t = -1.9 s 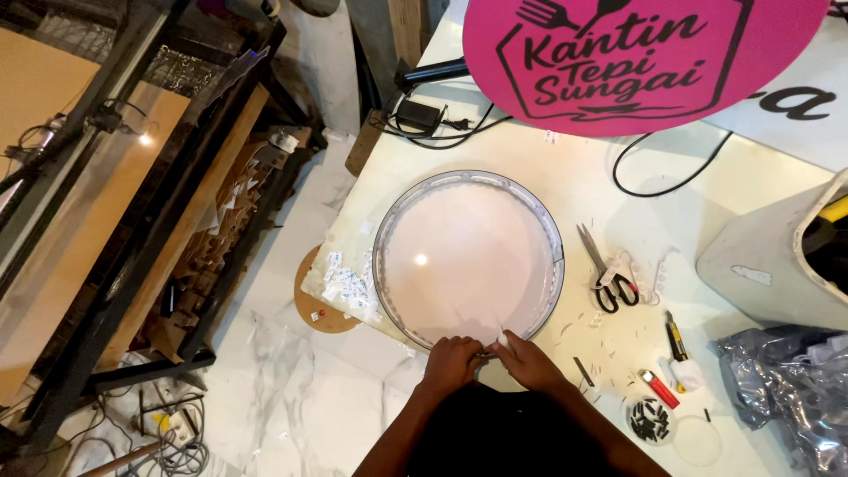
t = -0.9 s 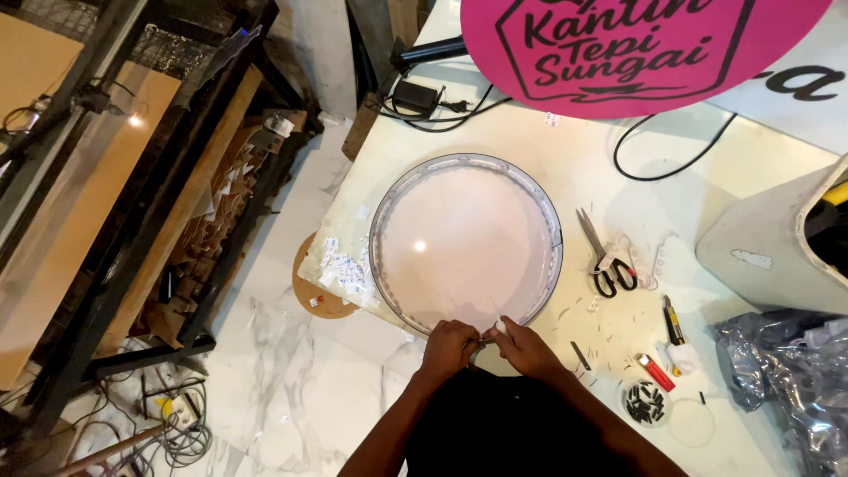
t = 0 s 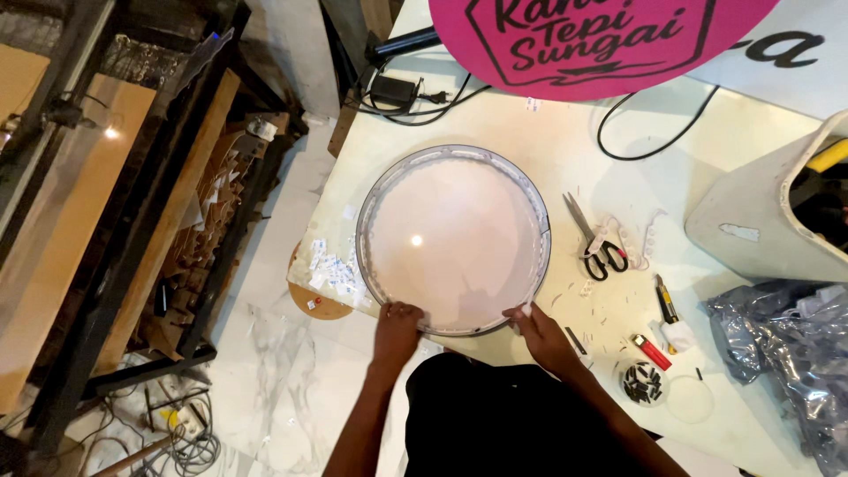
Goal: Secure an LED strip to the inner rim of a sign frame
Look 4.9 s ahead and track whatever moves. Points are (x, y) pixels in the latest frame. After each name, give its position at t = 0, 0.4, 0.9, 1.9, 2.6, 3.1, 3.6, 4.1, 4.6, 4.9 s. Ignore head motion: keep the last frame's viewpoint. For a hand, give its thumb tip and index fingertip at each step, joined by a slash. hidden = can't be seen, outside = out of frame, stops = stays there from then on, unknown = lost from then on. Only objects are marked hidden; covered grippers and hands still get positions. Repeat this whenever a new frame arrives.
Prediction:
small white glue bottle: (526, 310) (528, 309) (553, 288) (542, 316) (529, 311) (523, 313) (521, 312) (525, 309) (536, 304) (537, 305)
left hand: (421, 332)/(422, 317) (425, 334)/(425, 328) (468, 338)/(475, 332) (476, 337)/(481, 327) (476, 338)/(479, 325) (474, 338)/(479, 327) (475, 335)/(477, 329) (475, 325)/(477, 321) stops
right hand: (517, 311)/(506, 311) (522, 307)/(508, 315) (561, 279)/(543, 285) (552, 306)/(541, 315) (519, 304)/(514, 321) (511, 309)/(508, 321) (508, 310)/(508, 321) (514, 305)/(512, 319) (528, 299)/(517, 309) (531, 300)/(520, 308)

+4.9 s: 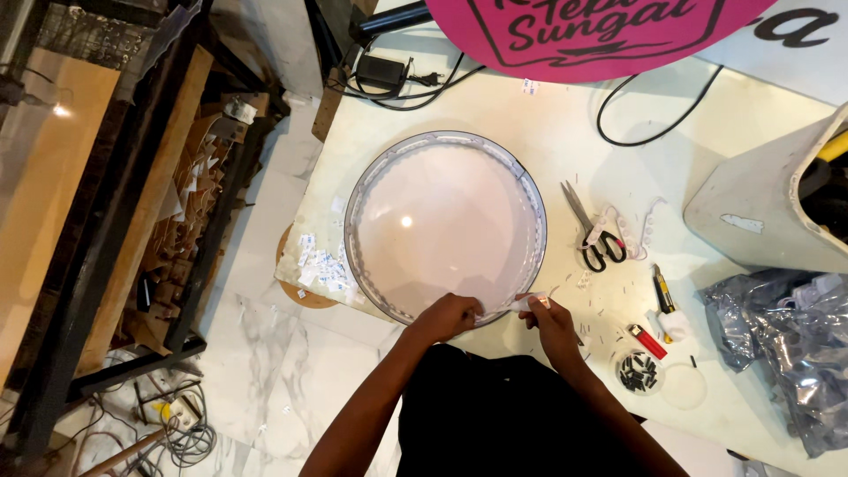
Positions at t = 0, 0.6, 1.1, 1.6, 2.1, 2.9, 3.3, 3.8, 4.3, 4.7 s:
right hand: (531, 297)/(520, 305) (515, 303)/(511, 318) (511, 305)/(510, 316) (512, 306)/(512, 318) (510, 305)/(509, 319) (553, 293)/(535, 292) stops

